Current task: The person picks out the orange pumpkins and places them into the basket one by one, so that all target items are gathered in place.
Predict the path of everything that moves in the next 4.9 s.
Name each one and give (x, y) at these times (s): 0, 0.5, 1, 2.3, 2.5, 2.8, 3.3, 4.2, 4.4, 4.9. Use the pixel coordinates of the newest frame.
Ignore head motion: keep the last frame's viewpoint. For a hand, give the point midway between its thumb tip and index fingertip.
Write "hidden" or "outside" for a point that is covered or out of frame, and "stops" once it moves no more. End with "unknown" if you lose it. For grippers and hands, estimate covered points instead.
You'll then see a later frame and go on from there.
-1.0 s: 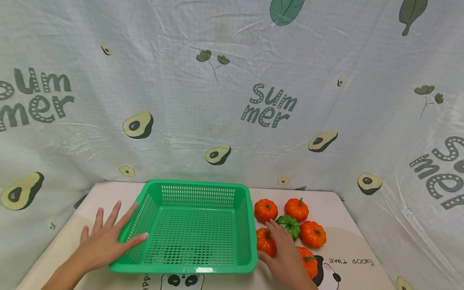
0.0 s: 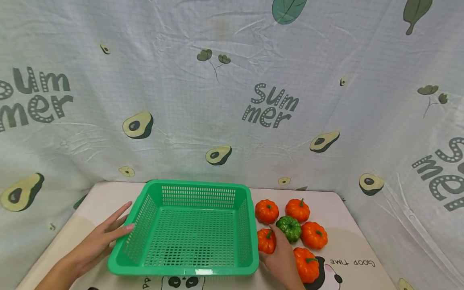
small orange pumpkin: (267, 242) (267, 241) (268, 241) (274, 235) (275, 234) (275, 232) (271, 228) (260, 223) (257, 223) (252, 221)
right hand: (261, 237) (264, 237) (265, 237) (272, 231) (273, 230) (273, 227) (267, 224) (257, 220) (255, 220) (247, 217)

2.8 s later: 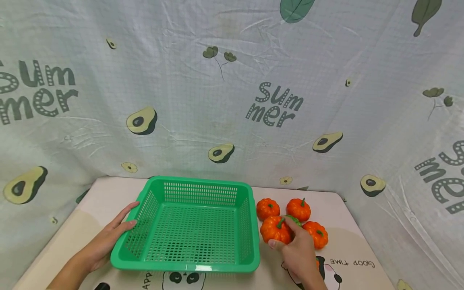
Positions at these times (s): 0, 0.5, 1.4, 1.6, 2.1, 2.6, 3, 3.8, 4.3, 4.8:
small orange pumpkin: (276, 231) (272, 227) (262, 222) (259, 221) (254, 219) (247, 217) (242, 216) (233, 213) (227, 211) (222, 209)
right hand: (274, 226) (269, 223) (258, 218) (256, 218) (248, 216) (242, 213) (237, 213) (227, 211) (222, 208) (217, 207)

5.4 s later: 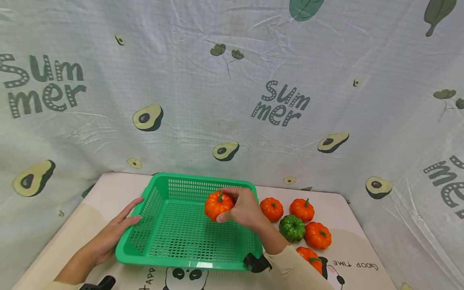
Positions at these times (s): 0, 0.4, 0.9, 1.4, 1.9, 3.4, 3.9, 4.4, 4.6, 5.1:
small orange pumpkin: (219, 207) (214, 205) (208, 205) (202, 204) (197, 204) (182, 198) (181, 196) stops
right hand: (213, 205) (209, 204) (202, 203) (197, 202) (191, 203) (177, 196) (176, 195) stops

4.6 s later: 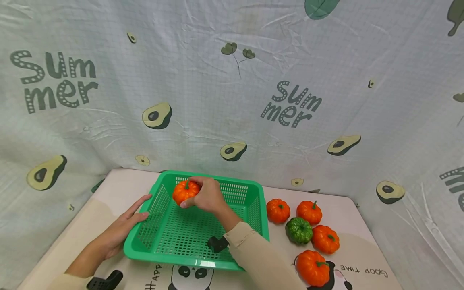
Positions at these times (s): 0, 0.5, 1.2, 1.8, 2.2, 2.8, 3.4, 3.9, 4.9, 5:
small orange pumpkin: (186, 193) (185, 195) (184, 197) (183, 198) (183, 198) (182, 201) (181, 203) stops
right hand: (180, 192) (180, 193) (179, 195) (177, 197) (177, 198) (176, 200) (176, 203) (176, 205) (184, 195) (186, 194)

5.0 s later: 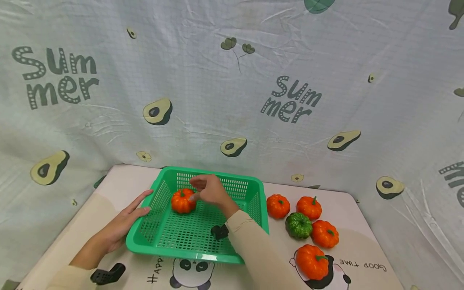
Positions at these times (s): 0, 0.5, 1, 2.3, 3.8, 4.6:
right hand: (186, 190) (193, 186) (203, 183) (235, 180) (273, 188) (275, 202)

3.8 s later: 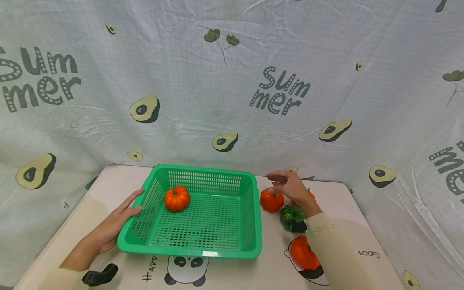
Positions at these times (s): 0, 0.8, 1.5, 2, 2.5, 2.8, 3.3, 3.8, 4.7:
small orange pumpkin: (272, 200) (271, 199) (272, 199) (273, 196) (274, 194) (273, 193) (273, 192) (273, 190) (271, 189)
right hand: (265, 182) (269, 196) (269, 195) (270, 193) (271, 192) (270, 191) (271, 189) (270, 188) (268, 186)

